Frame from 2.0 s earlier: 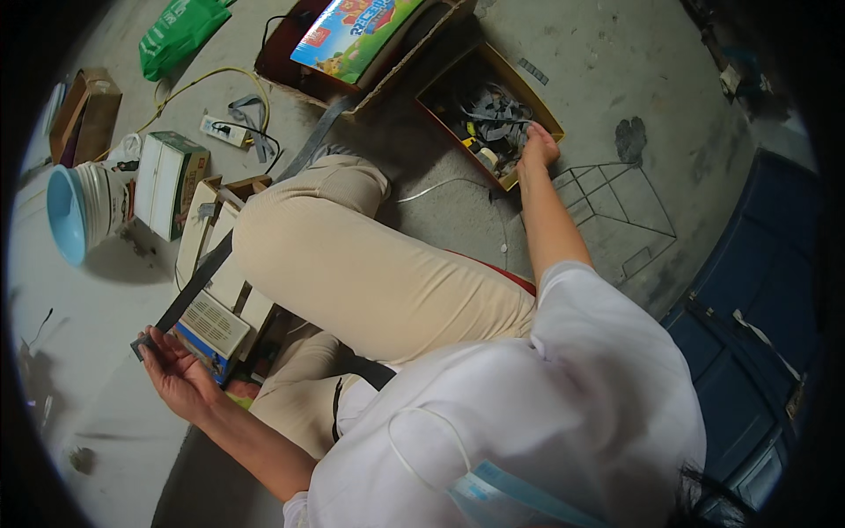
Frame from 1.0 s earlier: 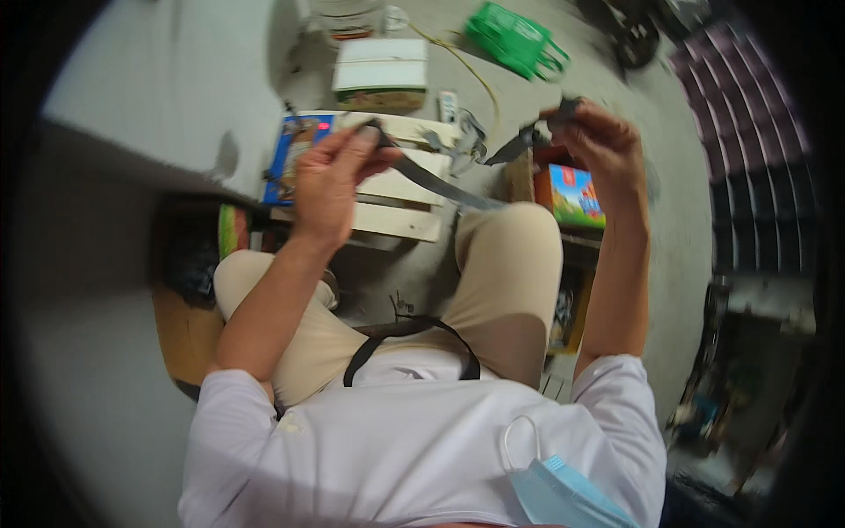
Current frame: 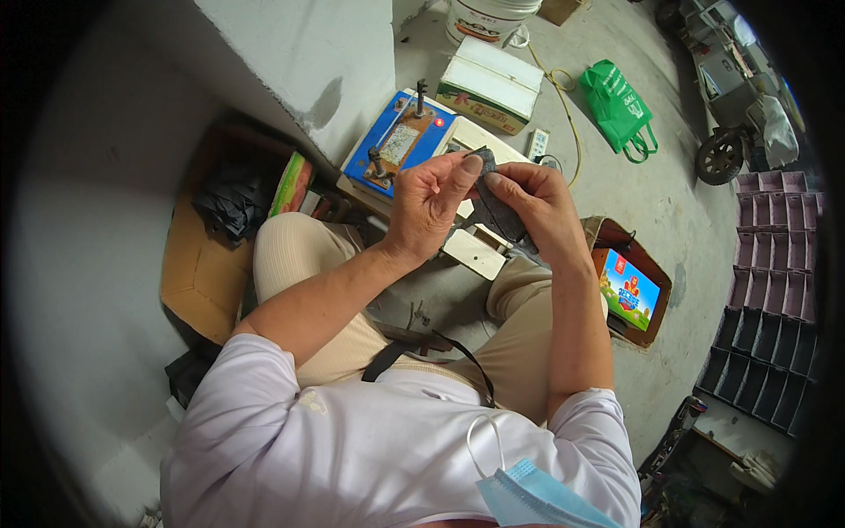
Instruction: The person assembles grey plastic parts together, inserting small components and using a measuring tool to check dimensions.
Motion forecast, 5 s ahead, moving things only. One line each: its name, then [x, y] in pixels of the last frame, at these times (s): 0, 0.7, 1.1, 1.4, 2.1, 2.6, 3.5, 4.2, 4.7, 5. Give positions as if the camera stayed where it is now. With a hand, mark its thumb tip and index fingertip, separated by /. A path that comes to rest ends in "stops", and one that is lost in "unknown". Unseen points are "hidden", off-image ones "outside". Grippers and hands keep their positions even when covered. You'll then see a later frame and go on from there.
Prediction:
long grey fabric strap: [504, 218] [532, 246] [507, 190] [471, 161] [435, 141] [436, 140] [484, 148] [457, 158] [440, 138] [431, 140]
ragged grey fabric strip: [483, 191] [502, 210] [504, 190] [447, 138] [410, 131] [413, 129] [491, 207] [498, 206] [503, 205] [480, 207]
bunch of short grey strap pieces: hidden hidden hidden hidden hidden hidden [330, 144] [381, 150] [352, 159] [355, 156]
left hand: [473, 166]/[485, 166] [467, 136]/[481, 147] [496, 161]/[495, 157] [384, 93]/[400, 106] [334, 100]/[338, 102] [329, 101]/[336, 102] [335, 124]/[342, 137] [411, 124]/[409, 150] [342, 100]/[334, 114] [337, 102]/[332, 117]
right hand: [490, 177]/[483, 186] [554, 301]/[559, 279] [476, 197]/[472, 165] [474, 171]/[469, 185] [450, 149]/[454, 158] [453, 145]/[455, 156] [495, 147]/[490, 159] [470, 180]/[470, 178] [471, 147]/[468, 161] [451, 142]/[453, 161]

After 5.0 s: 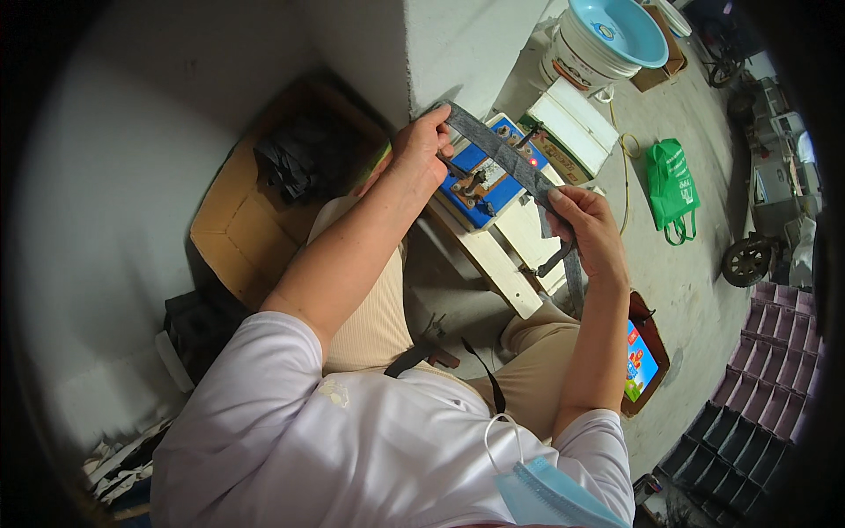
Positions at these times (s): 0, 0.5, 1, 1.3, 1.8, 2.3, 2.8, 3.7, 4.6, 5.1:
long grey fabric strap: [531, 181] [531, 181] [572, 257] [576, 198] [551, 199] [539, 187] [526, 168] [529, 178] [577, 192] [578, 206]
ragged grey fabric strip: [554, 257] [556, 254] [561, 264] [564, 273] [543, 188] [510, 156] [498, 146] [502, 154] hidden hidden
bunch of short grey strap pieces: [449, 165] [448, 161] [440, 111] [502, 249] [519, 210] [450, 146] [446, 140] [449, 142] [296, 151] [320, 167]
left hand: [449, 106]/[440, 119] [443, 104]/[434, 120] [438, 100]/[430, 114] [536, 193]/[532, 190] [520, 156]/[518, 160] [449, 105]/[442, 109] [445, 110]/[435, 120] [444, 112]/[437, 119] [281, 125]/[278, 142] [535, 189]/[542, 213]
right hand: [553, 192]/[547, 209] [548, 189]/[542, 205] [571, 200]/[564, 214] [589, 206]/[574, 210] [561, 222]/[555, 228] [560, 202]/[551, 214] [551, 180]/[546, 197] [549, 185]/[541, 197] [587, 194]/[576, 197] [592, 204]/[578, 224]

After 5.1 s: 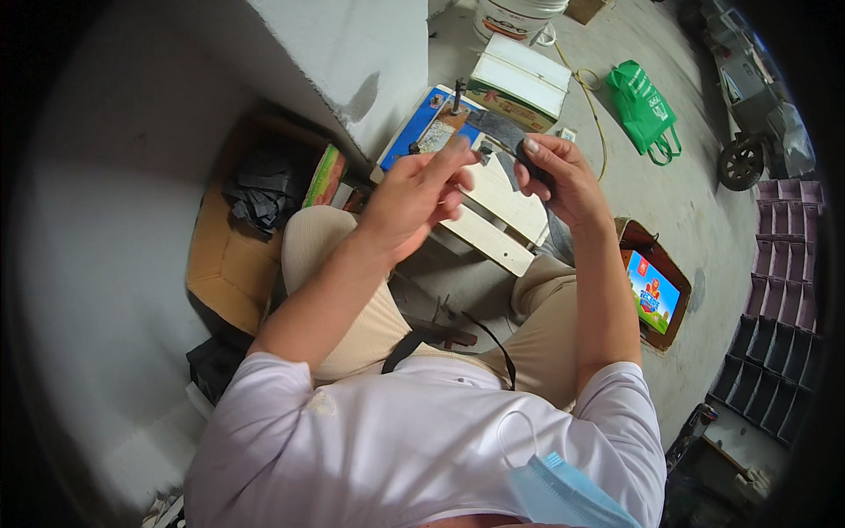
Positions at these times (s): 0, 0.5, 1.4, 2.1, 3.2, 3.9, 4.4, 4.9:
long grey fabric strap: [518, 145] [492, 156] [620, 304] [619, 335] [619, 345] [619, 324] [609, 287] [607, 274]
crinkled grey fabric strip: hidden hidden hidden hidden [601, 381] [643, 335] [607, 344] [596, 333]
left hand: [461, 143]/[480, 163] [447, 122]/[445, 144] [609, 196]/[614, 192] [622, 323]/[625, 321] [638, 306]/[638, 307] [621, 271]/[628, 283] [616, 273]/[624, 276] [613, 279]/[620, 281]
right hand: [531, 139]/[524, 164] [522, 164]/[508, 175] [657, 305]/[666, 301] [615, 353]/[622, 338] [610, 377]/[611, 375] [639, 371]/[649, 312] [610, 361]/[607, 316] [608, 310]/[613, 286]

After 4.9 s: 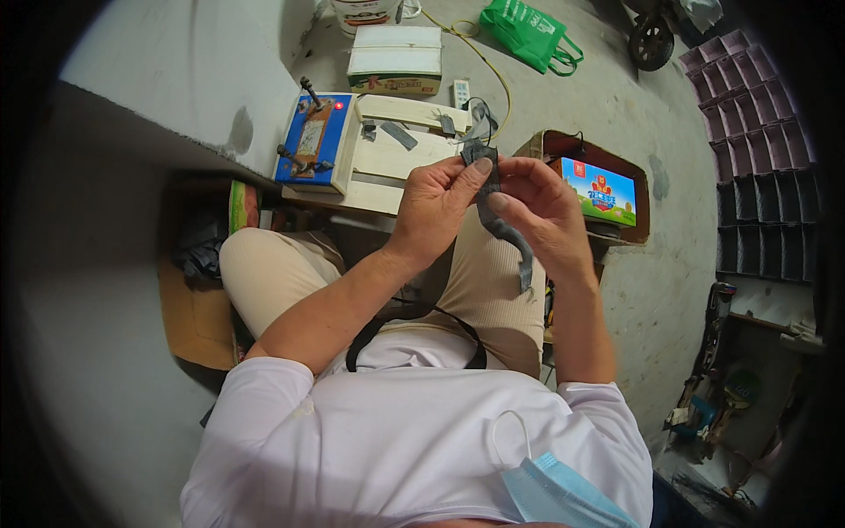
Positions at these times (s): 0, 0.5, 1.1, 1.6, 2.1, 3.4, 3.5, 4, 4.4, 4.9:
long grey fabric strap: [481, 165] [453, 158] [379, 141] [329, 106] [318, 113] [380, 120] [380, 119] [372, 130] [362, 134] [364, 136]
crinkled grey fabric strip: [502, 227] [490, 225] [372, 130] [301, 106] [295, 116] [351, 95] [351, 96] [336, 109] [332, 114] [325, 107]
left hand: [485, 165]/[503, 166] [451, 160]/[473, 168] [331, 105]/[367, 100] [254, 108]/[257, 113] [254, 119]/[255, 126] [188, 162]/[189, 171] [177, 176]/[177, 185] [163, 217]/[164, 218] [318, 115]/[329, 131] [327, 113]/[340, 116]
right hand: [498, 198]/[497, 174] [470, 161]/[466, 156] [390, 164]/[384, 157] [346, 103]/[349, 106] [329, 107]/[333, 111] [364, 88]/[361, 98] [365, 89]/[362, 99] [354, 103]/[350, 116] stops

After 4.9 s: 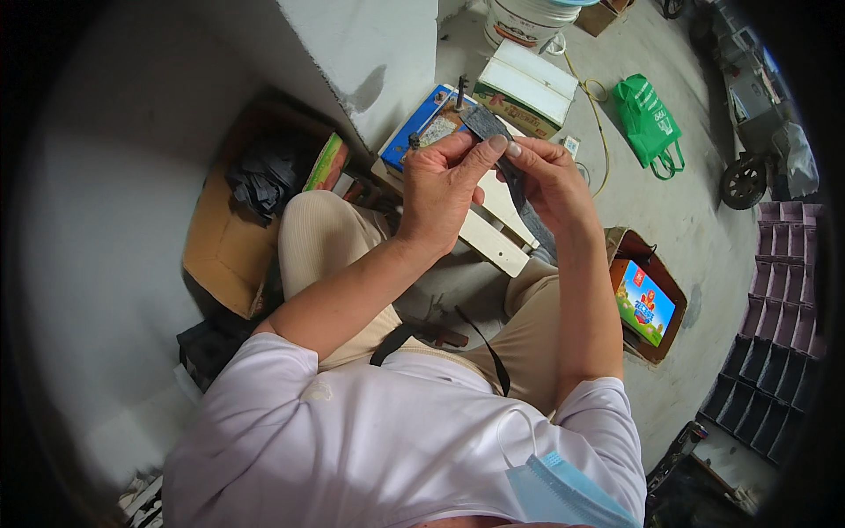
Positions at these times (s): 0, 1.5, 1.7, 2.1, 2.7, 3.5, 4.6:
long grey fabric strap: [515, 182] [459, 124] [451, 123] [443, 120] [449, 130] [533, 180] [593, 290]
crinkled grey fabric strip: [491, 129] [430, 107] [423, 108] [415, 105] [418, 112] hidden hidden
left hand: [500, 143]/[505, 150] [385, 81]/[384, 93] [380, 85]/[370, 103] [376, 87]/[369, 104] [375, 88]/[370, 104] [226, 141]/[225, 148] [526, 164]/[526, 166]
right hand: [513, 146]/[498, 144] [476, 131]/[477, 137] [466, 124]/[467, 128] [457, 117]/[459, 126] [458, 130]/[458, 136] [540, 175]/[535, 161] [615, 333]/[624, 332]

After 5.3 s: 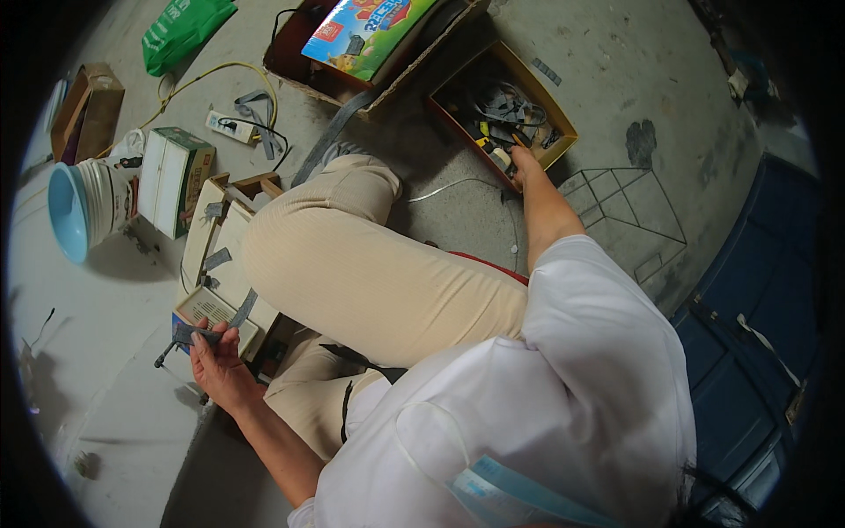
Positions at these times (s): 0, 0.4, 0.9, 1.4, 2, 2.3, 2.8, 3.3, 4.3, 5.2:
long grey fabric strap: [244, 309] [248, 310] [249, 309] [253, 304] [251, 311] [253, 321] [264, 326] [268, 316] [274, 305] [267, 316]
tangle of grey fabric strips: [507, 107] [507, 107] [507, 110] [509, 120] [550, 115] [589, 75] [553, 92] [516, 128] [550, 74] [163, 356]
left hand: [196, 338]/[203, 320] [202, 341]/[211, 325] [204, 333]/[213, 319] [205, 337]/[213, 320] [201, 359]/[207, 340] [202, 375]/[206, 356] [215, 380]/[216, 362] [221, 366]/[229, 348] [240, 349]/[251, 334] [308, 347]/[318, 341]
right hand: [511, 148]/[508, 152] [501, 135]/[497, 121] [487, 131]/[485, 113] [531, 113]/[522, 114] [589, 101]/[581, 109] [633, 79]/[613, 78] [570, 62]/[552, 48] [527, 153]/[537, 136] [566, 62]/[564, 66] [134, 336]/[144, 330]

